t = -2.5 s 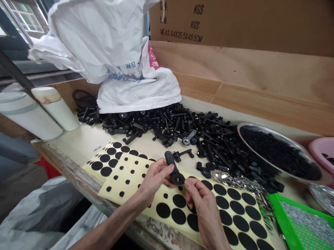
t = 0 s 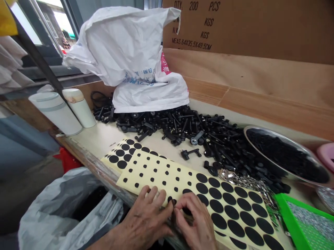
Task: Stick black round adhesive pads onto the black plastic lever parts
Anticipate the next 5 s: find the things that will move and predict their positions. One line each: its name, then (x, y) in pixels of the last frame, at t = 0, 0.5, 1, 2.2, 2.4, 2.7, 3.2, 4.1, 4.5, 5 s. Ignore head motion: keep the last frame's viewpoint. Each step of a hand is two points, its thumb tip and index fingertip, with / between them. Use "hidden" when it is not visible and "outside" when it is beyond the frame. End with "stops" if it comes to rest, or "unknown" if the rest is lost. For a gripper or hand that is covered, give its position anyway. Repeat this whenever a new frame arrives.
black plastic lever: (191, 153) (191, 153) (191, 153) (185, 161) (187, 161) stops
black round adhesive pad: (172, 203) (180, 187) (198, 172) (205, 167) (201, 170) (196, 171) stops
left hand: (172, 231)/(172, 204) (178, 187)/(177, 192) (196, 167)/(194, 177) (192, 161)/(193, 160) (194, 162)/(194, 161) (193, 163)/(194, 162) (194, 164)/(194, 161) stops
right hand: (178, 209)/(178, 213) (194, 190)/(190, 184) (206, 175)/(205, 183) (215, 170)/(212, 177) (209, 170)/(209, 182) (205, 170)/(205, 180) (204, 171)/(204, 179) stops

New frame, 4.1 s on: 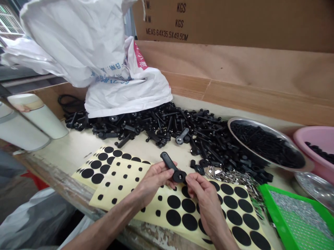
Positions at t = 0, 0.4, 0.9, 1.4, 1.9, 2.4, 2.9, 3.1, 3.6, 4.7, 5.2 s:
black round adhesive pad: (174, 201) (174, 201) (174, 201) (174, 201) (174, 201) (174, 201) (174, 201) (174, 201) (174, 201) (174, 205) (179, 181)
left hand: (176, 169)/(178, 165) (177, 169)/(179, 164) (177, 169)/(179, 163) (178, 173)/(178, 166) (179, 175)/(178, 168) (182, 179)/(180, 170) stops
right hand: (187, 176)/(187, 185) (187, 175)/(186, 185) (187, 176)/(187, 185) (186, 175)/(187, 185) (186, 177)/(187, 186) (194, 178)/(190, 174) (186, 178)/(182, 181) (187, 177)/(183, 180) (179, 201)/(181, 204) (183, 208)/(182, 210) (186, 183)/(186, 190)

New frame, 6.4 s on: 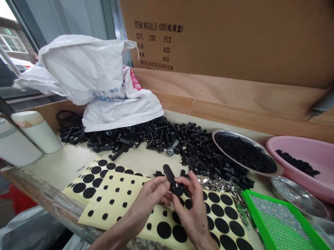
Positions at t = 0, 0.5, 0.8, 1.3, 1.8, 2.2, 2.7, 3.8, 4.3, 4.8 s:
black plastic lever: (172, 181) (158, 165) (156, 162) (164, 175) (163, 174) (163, 174) (163, 175) (166, 175) (163, 176) (156, 180)
black round adhesive pad: (190, 165) (179, 170) (178, 180) (172, 185) (167, 185) (167, 185) (167, 185) (175, 188) (167, 187) (162, 190)
left hand: (170, 184)/(171, 179) (159, 163)/(163, 165) (160, 164)/(161, 167) (165, 171)/(167, 179) (166, 172)/(167, 179) (166, 172)/(168, 179) (166, 173)/(169, 177) (172, 179)/(172, 175) (169, 176)/(167, 174) (164, 178)/(161, 178)
right hand: (177, 192)/(190, 171) (185, 184)/(186, 178) (185, 184)/(184, 189) (178, 184)/(178, 195) (174, 184)/(174, 194) (174, 184)/(174, 194) (173, 184)/(173, 193) (187, 189)/(180, 180) (179, 196)/(172, 184) (169, 198)/(167, 192)

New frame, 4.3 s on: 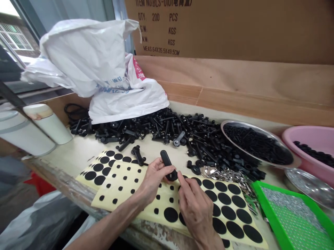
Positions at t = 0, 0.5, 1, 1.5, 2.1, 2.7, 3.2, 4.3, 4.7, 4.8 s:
black plastic lever: (168, 165) (161, 169) (163, 169) (159, 166) (168, 167) (162, 171) hidden hidden hidden hidden
black round adhesive pad: (172, 176) (167, 179) (169, 178) (165, 174) (174, 177) (167, 181) hidden hidden hidden hidden
black round adhesive pad: (171, 215) (171, 215) (171, 215) (171, 215) (171, 215) (171, 215) (171, 215) (170, 202) (168, 192) (168, 191)
left hand: (174, 166)/(172, 164) (170, 167)/(166, 167) (172, 169)/(167, 169) (168, 165)/(164, 165) (174, 174)/(176, 166) (163, 176)/(166, 167) (92, 217)/(103, 204) (163, 203)/(161, 209) (163, 192)/(161, 198) (163, 192)/(161, 198)
right hand: (185, 185)/(178, 173) (175, 187)/(172, 181) (175, 183)/(173, 186) (171, 186)/(167, 181) (180, 171)/(177, 175) (177, 174)/(173, 173) (177, 215)/(177, 218) (179, 205)/(177, 202) (176, 191)/(177, 197) (175, 191)/(177, 200)

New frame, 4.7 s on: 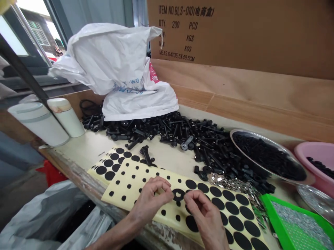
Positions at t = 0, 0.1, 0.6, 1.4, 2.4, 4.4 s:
black plastic lever: (147, 156) (147, 156) (153, 159) (171, 166) (172, 169) hidden
black round adhesive pad: (178, 194) (178, 194) (201, 176) (185, 174) (176, 178) hidden
left hand: (174, 194)/(171, 200) (174, 193)/(172, 200) (159, 159)/(159, 159) (173, 163)/(176, 169) (174, 166)/(176, 171) unknown
right hand: (187, 194)/(186, 200) (186, 194)/(186, 203) (199, 187)/(203, 182) (193, 176)/(192, 184) (183, 178)/(183, 188) (200, 227)/(199, 227)

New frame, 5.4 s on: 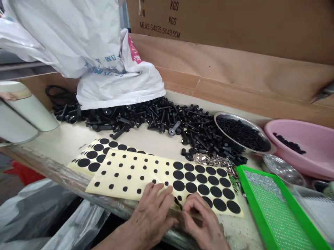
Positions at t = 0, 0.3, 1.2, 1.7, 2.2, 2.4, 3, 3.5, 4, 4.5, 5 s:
black plastic lever: (175, 128) (175, 128) (175, 128) (167, 130) (161, 155) (157, 158) (150, 150) (153, 149) stops
black round adhesive pad: (178, 203) (178, 193) (174, 162) (169, 152) (165, 144) (165, 145) (159, 157) (166, 154) (158, 158) stops
left hand: (172, 213)/(176, 198) (170, 191)/(170, 197) (167, 146)/(167, 151) (167, 138)/(173, 132) (163, 160)/(163, 155) (154, 155)/(161, 158) (153, 149)/(156, 149) (154, 148)/(159, 149) (155, 148)/(158, 151) stops
right hand: (186, 210)/(188, 217) (187, 194)/(189, 201) (183, 164)/(183, 171) unknown

